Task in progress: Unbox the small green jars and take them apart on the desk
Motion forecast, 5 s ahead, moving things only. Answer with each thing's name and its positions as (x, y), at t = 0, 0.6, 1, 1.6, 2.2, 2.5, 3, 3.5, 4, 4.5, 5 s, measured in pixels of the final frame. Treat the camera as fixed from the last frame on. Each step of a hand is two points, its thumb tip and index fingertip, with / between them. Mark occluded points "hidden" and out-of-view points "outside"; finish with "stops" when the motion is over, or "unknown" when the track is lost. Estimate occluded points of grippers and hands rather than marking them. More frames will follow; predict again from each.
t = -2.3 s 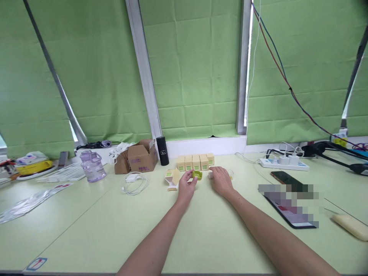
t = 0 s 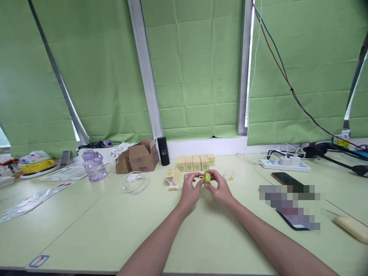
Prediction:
left hand: (202, 180)/(203, 176) (201, 180)/(202, 179) (201, 181)/(203, 181) (202, 182)/(203, 183) (203, 181)/(203, 179) (204, 184)/(203, 176) (203, 188)/(204, 174) stops
right hand: (206, 183)/(205, 173) (206, 186)/(205, 176) (207, 187)/(204, 177) (207, 188)/(204, 178) (204, 185)/(203, 174) (205, 182)/(202, 172) (209, 187)/(203, 172) (209, 184)/(203, 177) (211, 182)/(205, 184) (212, 181)/(207, 185) (210, 182)/(208, 185)

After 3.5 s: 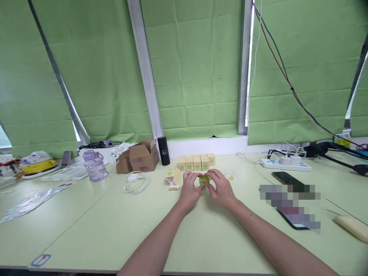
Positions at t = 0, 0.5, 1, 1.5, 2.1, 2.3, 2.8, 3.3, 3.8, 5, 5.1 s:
small translucent green jar: (204, 180) (204, 182) (204, 182) (204, 182) (203, 181) (203, 181) (202, 180) (194, 175) (188, 172) stops
left hand: (203, 187)/(204, 177) (204, 187)/(206, 178) (205, 188)/(206, 179) (204, 187)/(206, 179) (203, 187)/(204, 179) (202, 187)/(204, 178) (202, 186)/(203, 178) (195, 181)/(193, 172) (191, 174)/(187, 171) (188, 172)/(189, 174) (189, 174)/(190, 174)
right hand: (209, 183)/(203, 177) (211, 181)/(205, 183) (212, 181)/(207, 184) (211, 181)/(208, 184) (209, 181)/(207, 185) (209, 181)/(207, 185) (209, 182)/(206, 185) (215, 173)/(212, 175) (203, 175)/(200, 178) (208, 189)/(206, 193) (209, 190)/(206, 193)

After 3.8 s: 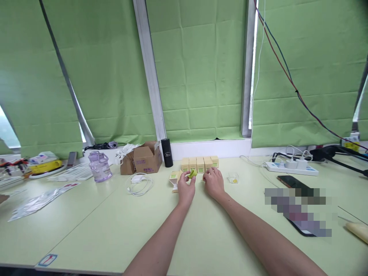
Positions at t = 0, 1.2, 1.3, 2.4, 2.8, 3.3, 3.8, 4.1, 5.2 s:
small yellow carton with green label: (214, 162) (214, 162) (214, 162) (214, 162) (214, 162) (214, 162) (214, 162) (214, 161) (208, 190)
left hand: (195, 176)/(191, 173) (192, 175)/(193, 176) (193, 176)/(194, 177) (190, 182)/(191, 179) (189, 184)/(191, 178) (190, 184)/(193, 180) (191, 184)/(194, 180) (191, 184)/(194, 180) (199, 191)/(203, 180)
right hand: (207, 178)/(204, 180) (213, 192)/(210, 195) (213, 192)/(210, 196) (213, 193)/(210, 195) (214, 181)/(210, 180) (221, 163)/(218, 161) (217, 164)/(214, 155) (217, 164)/(214, 157) (215, 191)/(213, 178)

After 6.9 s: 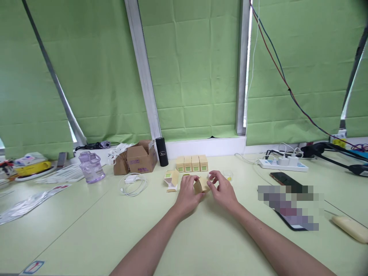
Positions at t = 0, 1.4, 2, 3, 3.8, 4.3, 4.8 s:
left hand: (204, 193)/(200, 181) (205, 192)/(202, 186) (205, 193)/(201, 187) (200, 195)/(201, 187) (199, 195)/(204, 181) (196, 196)/(201, 179) (198, 198)/(205, 181)
right hand: (210, 182)/(209, 175) (206, 186)/(206, 175) (206, 186)/(206, 176) (215, 185)/(204, 181) (213, 188)/(207, 186) (209, 197)/(203, 187) (212, 189)/(208, 188)

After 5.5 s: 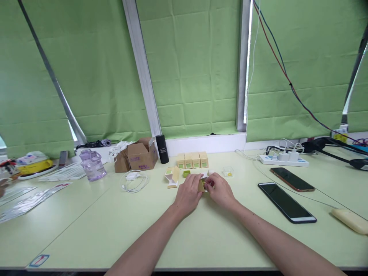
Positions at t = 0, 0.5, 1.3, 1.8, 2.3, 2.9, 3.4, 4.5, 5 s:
small yellow carton with green label: (200, 185) (197, 181) (190, 174) (191, 170) (194, 172) (201, 171) stops
small green jar with clear cover: (205, 185) (204, 179) (210, 184) (210, 188) stops
left hand: (200, 191)/(204, 176) (197, 187)/(199, 172) (191, 173)/(184, 164) (187, 171)/(187, 169) (192, 173)/(193, 170) (193, 173)/(193, 170) (200, 180)/(197, 171) (199, 186)/(197, 171) (196, 179)/(197, 171)
right hand: (209, 184)/(207, 186) (208, 176)/(210, 180) (210, 175)/(212, 179) (211, 180)/(212, 182) (203, 179)/(201, 177) (204, 177)/(203, 174) (206, 174)/(206, 172) stops

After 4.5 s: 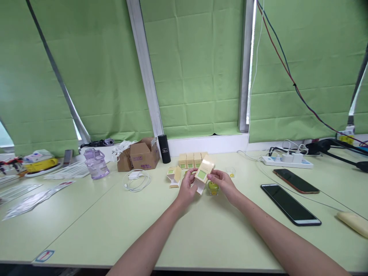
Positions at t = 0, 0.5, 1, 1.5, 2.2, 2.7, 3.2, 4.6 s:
small yellow carton with green label: (204, 172) (205, 171) (203, 171) (203, 172) (203, 172) (206, 176) (206, 176) (162, 178)
left hand: (202, 186)/(199, 171) (198, 178)/(199, 171) (204, 183)/(199, 172) (202, 178)/(198, 172) (200, 178)/(198, 174) (196, 181)/(203, 182) (196, 180)/(203, 180) (159, 173)/(156, 173)
right hand: (207, 174)/(207, 174) (209, 173)/(208, 173) (207, 174)/(208, 173) (207, 175)/(209, 171) (206, 177)/(207, 175) (218, 171)/(213, 168) (210, 176)/(211, 172) (210, 174)/(210, 174)

